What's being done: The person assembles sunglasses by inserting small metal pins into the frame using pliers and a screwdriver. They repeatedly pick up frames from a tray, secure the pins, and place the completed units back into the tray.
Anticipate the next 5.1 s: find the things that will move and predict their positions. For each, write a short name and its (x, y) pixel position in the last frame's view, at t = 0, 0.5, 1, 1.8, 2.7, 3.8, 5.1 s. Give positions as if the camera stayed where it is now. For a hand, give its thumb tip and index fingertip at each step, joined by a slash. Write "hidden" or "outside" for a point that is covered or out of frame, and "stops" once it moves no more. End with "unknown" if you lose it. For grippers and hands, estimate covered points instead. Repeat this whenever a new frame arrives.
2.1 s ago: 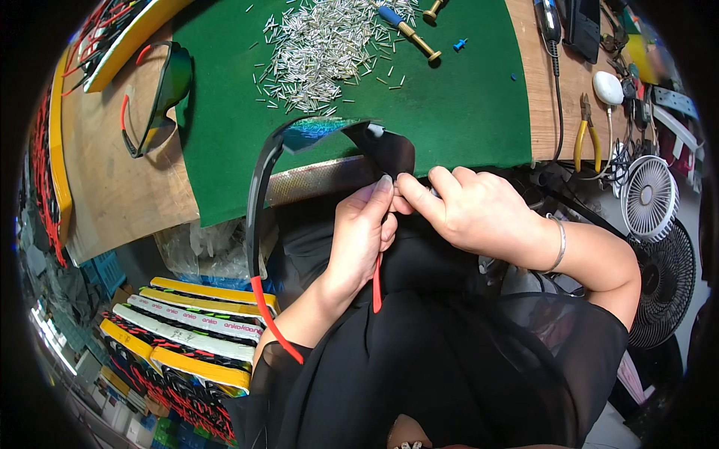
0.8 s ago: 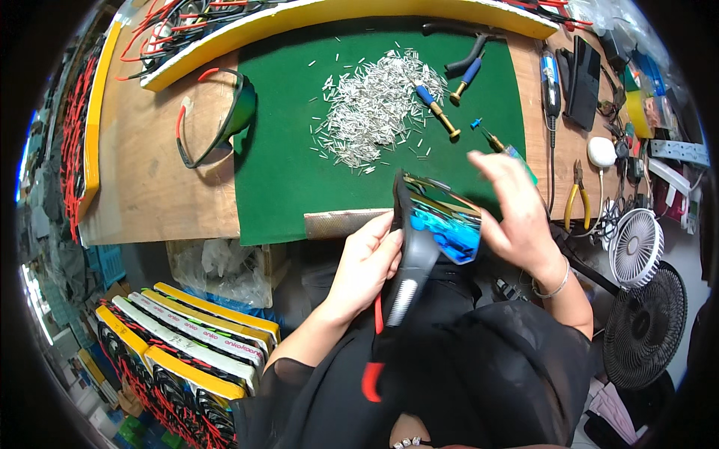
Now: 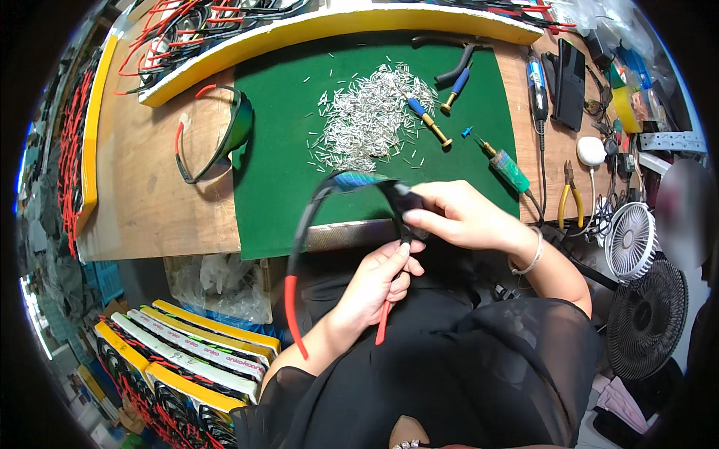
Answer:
black sunglasses with red tips: (357, 183) (354, 200) (357, 204) (357, 213) (362, 230) (365, 238) (320, 217)
blue and brass screwdriver: (428, 121) (435, 110) (427, 233) hidden (414, 231) (417, 234) (419, 123)
left hand: (402, 244)/(419, 247) (402, 241)/(419, 253) (402, 241)/(416, 258) (405, 242)/(418, 263) (412, 243)/(424, 264) (410, 247)/(422, 270) (305, 215)/(296, 189)
right hand: (413, 219)/(416, 215) (434, 120)/(445, 111) (451, 250)/(442, 232) (429, 250)/(426, 235) (434, 250)/(426, 232) (438, 254)/(440, 236) (350, 224)/(356, 216)

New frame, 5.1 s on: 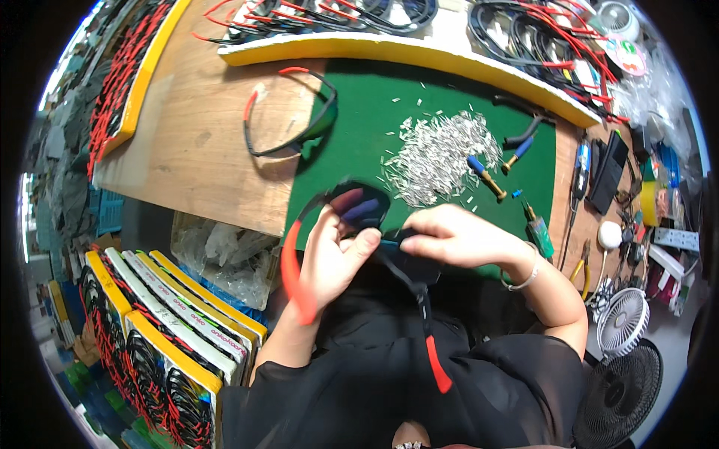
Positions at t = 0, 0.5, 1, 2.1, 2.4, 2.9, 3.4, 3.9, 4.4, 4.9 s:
black sunglasses with red tips: (380, 230) (239, 233) (233, 183) (233, 183) (233, 183) (233, 183) (233, 183) (244, 164) outside outside
black sunglasses with red tips: (312, 129) (313, 135) (386, 210) (418, 297) (425, 296) (211, 255) (238, 193) (232, 169) outside outside
left hand: (368, 225)/(362, 198) (218, 222)/(213, 206) (227, 169)/(203, 157) (430, 245)/(441, 230) (438, 246)/(449, 236) (167, 230)/(174, 217) (195, 166)/(213, 159) (186, 183)/(197, 175) (283, 127)/(279, 115) (418, 41)/(407, 14)
right hand: (408, 245)/(409, 239) (352, 117)/(348, 108) (440, 217)/(437, 209) (472, 231)/(474, 190) (458, 239)/(456, 224) (454, 235)/(452, 224) (405, 215)/(403, 198) (267, 182)/(269, 178) (457, 29)/(467, 24) (445, 29)/(458, 23)

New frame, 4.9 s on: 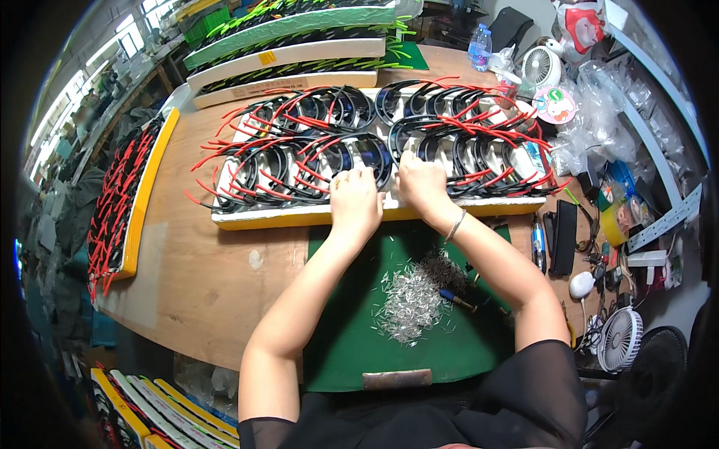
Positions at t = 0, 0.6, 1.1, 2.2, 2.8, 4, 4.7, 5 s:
black sunglasses with red tips: (409, 140) (401, 140) (399, 155) (405, 177) (405, 177) hidden hidden hidden
black sunglasses with red tips: (398, 143) (388, 142) (388, 157) (395, 180) (395, 180) hidden hidden hidden
black sunglasses with red tips: (379, 161) (339, 131) (272, 259) (296, 351) (432, 410) (440, 416) (413, 419) (415, 420)
black sunglasses with red tips: (366, 157) (330, 126) (268, 242) (304, 294) stops
blue and brass screwdriver: (456, 300) (456, 300) (456, 300) (456, 300) (456, 300) (456, 300) (454, 296) (458, 377)
left hand: (379, 195)/(367, 171) (328, 142)/(318, 136) (266, 295)/(260, 284) (263, 363)/(265, 359) (389, 395)/(395, 395) (442, 376)/(451, 368) (433, 382)/(444, 394) (434, 383)/(447, 394)
right hand: (400, 175)/(409, 166) (395, 173)/(397, 168) (395, 187)/(399, 188) (443, 351)/(438, 329) (494, 371)/(490, 372) (443, 355)/(446, 355) (454, 304)/(463, 296) (461, 382)/(451, 375)

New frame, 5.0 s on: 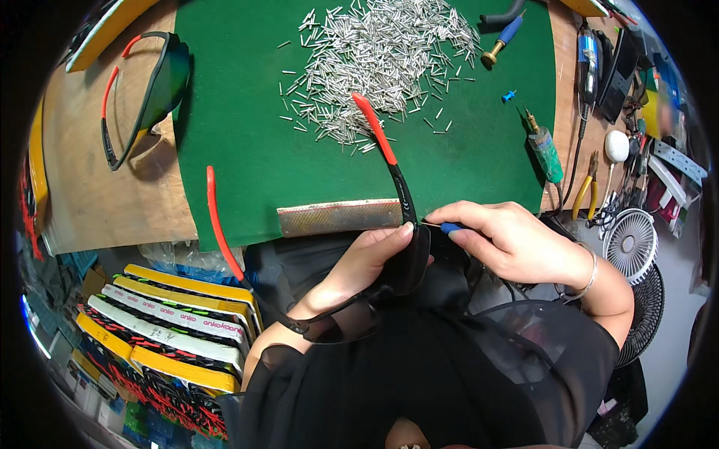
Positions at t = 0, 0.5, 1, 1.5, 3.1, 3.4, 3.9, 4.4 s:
black sunglasses with red tips: (376, 297) (388, 301) (383, 300) (382, 314) (405, 310) (405, 312) (342, 172) (346, 179)
blue and brass screwdriver: (452, 228) (442, 228) (442, 228) (443, 227) (446, 208) (449, 214) (515, 261) (452, 232)
left hand: (408, 223)/(428, 243) (409, 222)/(429, 246) (412, 225)/(431, 243) (417, 240)/(435, 227) (417, 240)/(424, 223) (423, 251)/(427, 228) (401, 224)/(423, 233) (402, 223)/(417, 238)
right hand: (457, 238)/(440, 220) (452, 232)/(432, 222) (461, 244)/(456, 224) (460, 255)/(447, 226) (426, 237)/(434, 221) (436, 237)/(444, 218) (495, 249)/(512, 207) (458, 241)/(452, 224)

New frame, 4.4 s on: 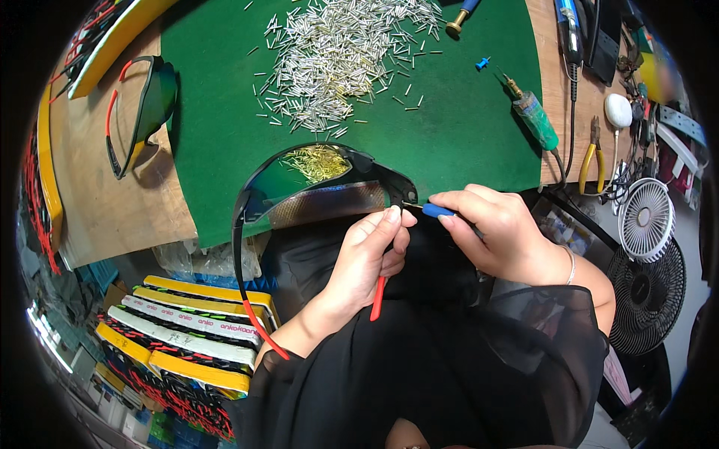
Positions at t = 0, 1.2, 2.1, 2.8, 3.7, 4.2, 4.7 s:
black sunglasses with red tips: (331, 168) (337, 189) (335, 181) (336, 189) (339, 190) (351, 194) (349, 192)
blue and brass screwdriver: (440, 211) (428, 201) (432, 200) (429, 203) (430, 202) (443, 210) (443, 208)
right hand: (450, 221)/(441, 203) (435, 212)/(455, 212) (441, 213)/(460, 207) (440, 218)/(451, 205) stops

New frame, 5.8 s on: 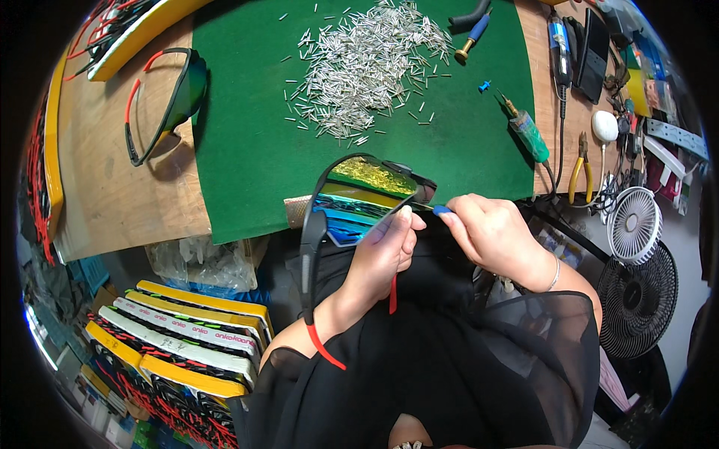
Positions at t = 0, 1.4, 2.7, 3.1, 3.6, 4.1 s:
black sunglasses with red tips: (365, 194) (371, 192) (369, 190) (372, 186) (370, 182) (367, 179)

